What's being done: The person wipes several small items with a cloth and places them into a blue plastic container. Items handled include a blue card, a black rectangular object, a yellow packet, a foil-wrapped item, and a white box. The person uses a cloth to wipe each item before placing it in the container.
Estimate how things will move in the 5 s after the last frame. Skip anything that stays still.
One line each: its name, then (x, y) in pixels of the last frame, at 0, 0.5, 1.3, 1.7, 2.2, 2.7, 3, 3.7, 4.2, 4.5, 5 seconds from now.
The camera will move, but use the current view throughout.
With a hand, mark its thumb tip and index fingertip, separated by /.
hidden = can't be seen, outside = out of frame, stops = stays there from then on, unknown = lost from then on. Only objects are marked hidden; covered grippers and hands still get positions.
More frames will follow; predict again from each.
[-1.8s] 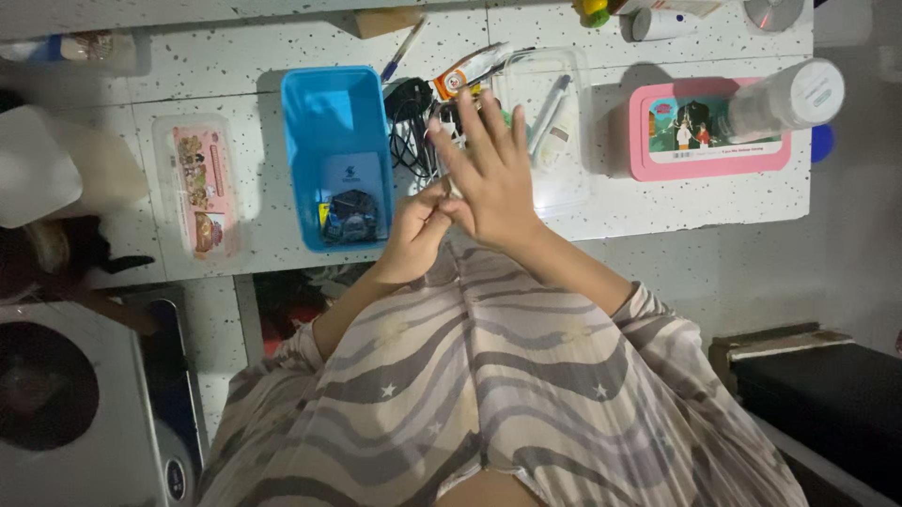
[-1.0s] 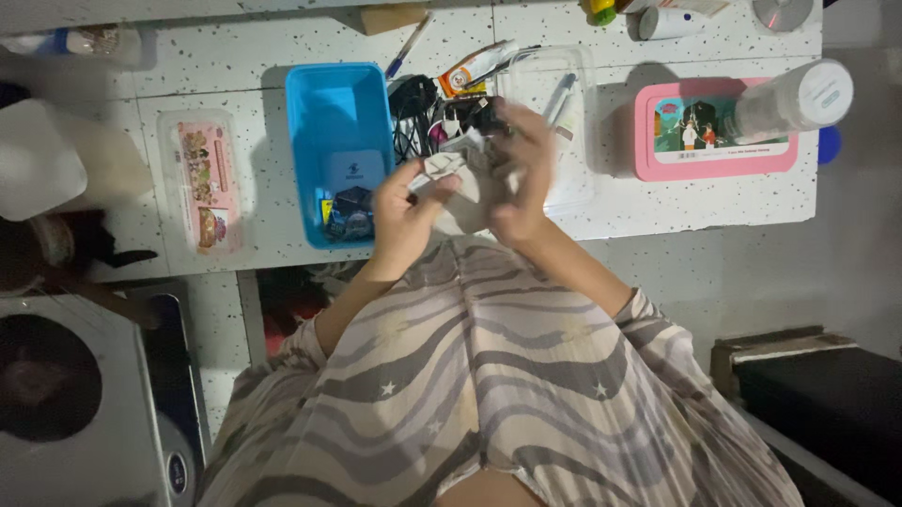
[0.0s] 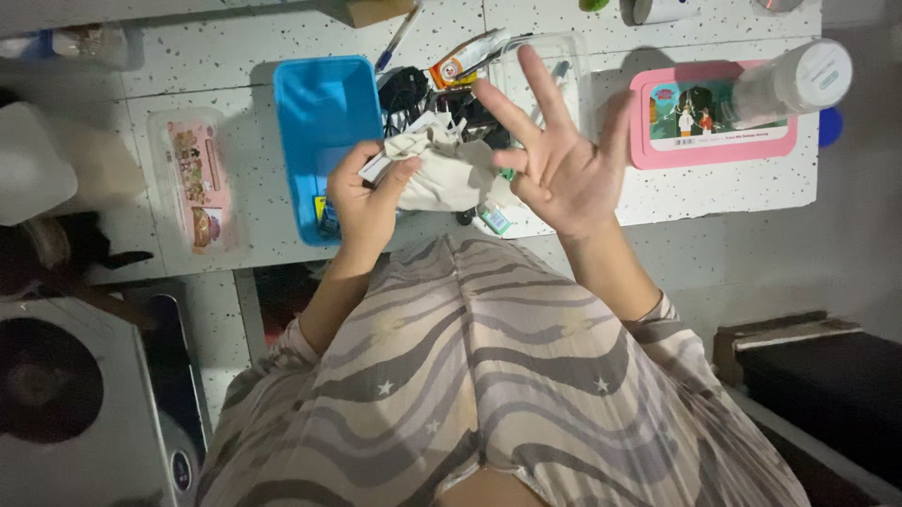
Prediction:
white wiping cloth: (443, 172) (446, 166) (495, 154) (502, 145) (489, 149) (486, 161) (550, 98) (532, 130) (532, 131) (490, 162) (515, 131)
white and yellow ID card: (381, 163) (415, 153) (479, 126) (473, 127) (467, 124) (466, 135) (472, 167) (481, 135) (483, 136) (479, 111) (468, 144)
left hand: (416, 161)/(403, 157) (427, 163)/(414, 148) (460, 161)/(433, 115) (454, 161)/(415, 99) (447, 160)/(408, 97) (445, 168)/(407, 107) (448, 187)/(422, 133) (461, 184)/(446, 153) (459, 165)/(450, 146) (447, 143)/(442, 141) (435, 173)/(433, 168)
right hand: (644, 95)/(529, 57) (601, 117)/(541, 182) (475, 156)/(498, 121) (486, 139)/(519, 105) (474, 146)/(504, 110) (472, 166)/(498, 120) (537, 103)/(549, 81) (506, 136)/(520, 114) (504, 139)/(536, 114) (476, 170)/(493, 122) (505, 144)/(527, 103)

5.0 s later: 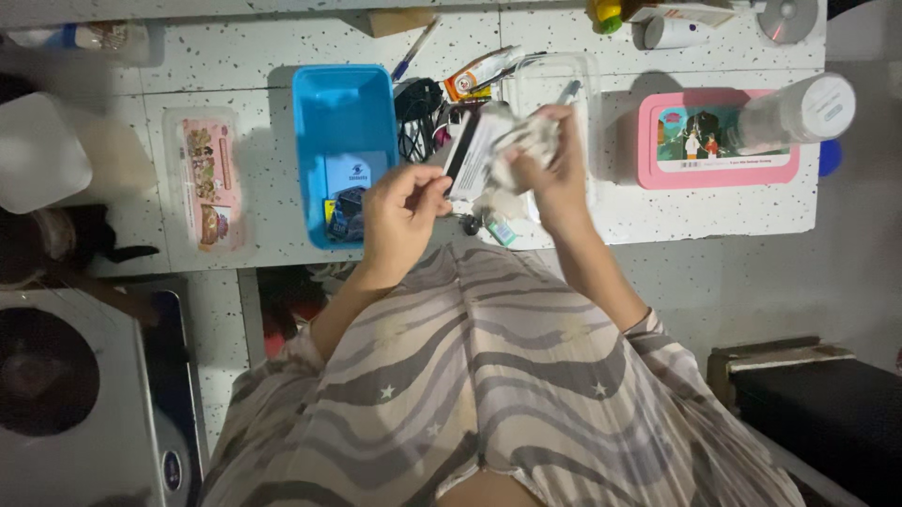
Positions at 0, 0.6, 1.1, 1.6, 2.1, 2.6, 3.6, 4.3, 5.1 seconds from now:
white wiping cloth: (524, 145) (530, 145) (552, 143) (483, 129) (533, 166) (564, 162) (566, 211) stops
white and yellow ID card: (476, 155) (477, 169) (497, 162) (471, 167) (451, 155) (466, 166) (431, 205) (393, 230) hidden
left hand: (443, 182)/(441, 177) (448, 189)/(445, 186) (461, 188)/(467, 188) (448, 179)/(452, 159) (450, 178)/(440, 170) (452, 173)/(427, 128) (377, 200)/(380, 190) (367, 227)/(373, 204) (378, 230)/(398, 214)
right hand: (512, 157)/(536, 118) (496, 161)/(522, 130) (516, 145)/(546, 122) (499, 173)/(489, 145) (526, 162)/(544, 143) (573, 168)/(598, 141) (460, 194)/(469, 175) (412, 222)/(412, 213) (416, 230)/(413, 213)

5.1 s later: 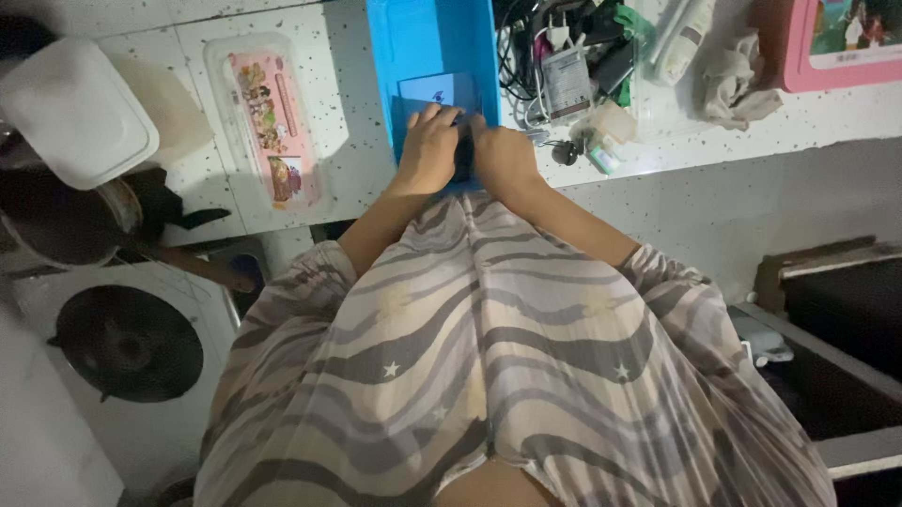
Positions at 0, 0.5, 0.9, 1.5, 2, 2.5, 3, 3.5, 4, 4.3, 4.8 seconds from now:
white wiping cloth: (737, 85) (737, 85) (737, 85) (737, 85) (737, 85) (604, 78) (485, 65) (411, 96) (425, 86) (408, 129) (382, 100)
white Soffell sachet: (565, 82) (565, 82) (565, 82) (492, 55) (423, 78) (361, 72) (399, 95) (361, 74) (360, 143) (294, 108) (271, 99)
left hand: (444, 146)/(465, 127) (455, 137)/(433, 69) (466, 136)/(429, 73) (466, 131)/(429, 68) (435, 90)/(438, 71) (384, 83)/(381, 63) (439, 119)/(421, 62) (395, 109)/(415, 63) (400, 112)/(429, 69) (368, 104)/(416, 40) (355, 98)/(402, 38)
right hand: (485, 144)/(482, 125) (465, 142)/(482, 85) (477, 129)/(501, 74) (521, 86)/(522, 64) (507, 92)/(509, 76) (600, 109)/(626, 70) (508, 109)/(520, 65) (450, 154)/(417, 112) (462, 136)/(440, 86) (451, 178)/(428, 141) (432, 154)/(407, 110)

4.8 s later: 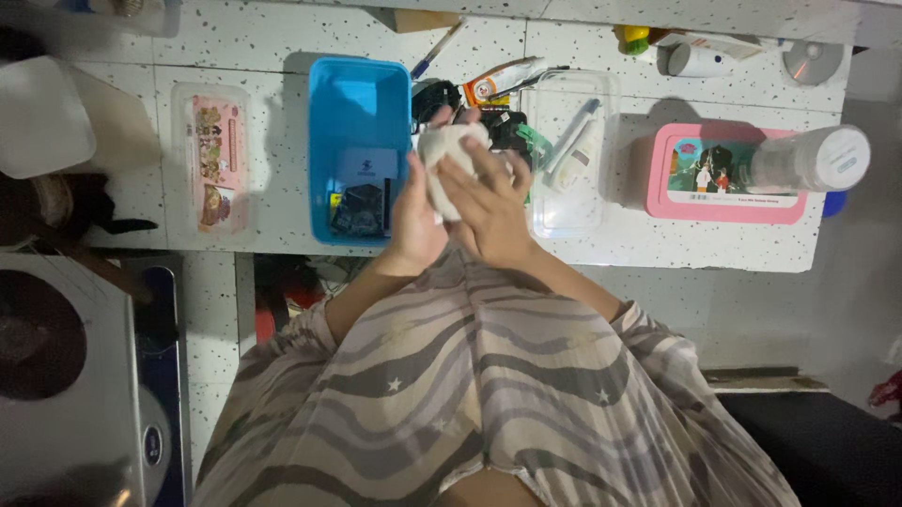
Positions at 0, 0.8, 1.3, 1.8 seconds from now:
white wiping cloth: (450, 162) (454, 182) (465, 135) (487, 207)
left hand: (404, 156)/(447, 118) (403, 142)/(450, 93) (419, 154)/(443, 103) (431, 158)/(461, 136)
right hand: (452, 211)/(438, 173) (458, 208)/(436, 173) (468, 182)/(464, 127) (481, 183)/(484, 146)

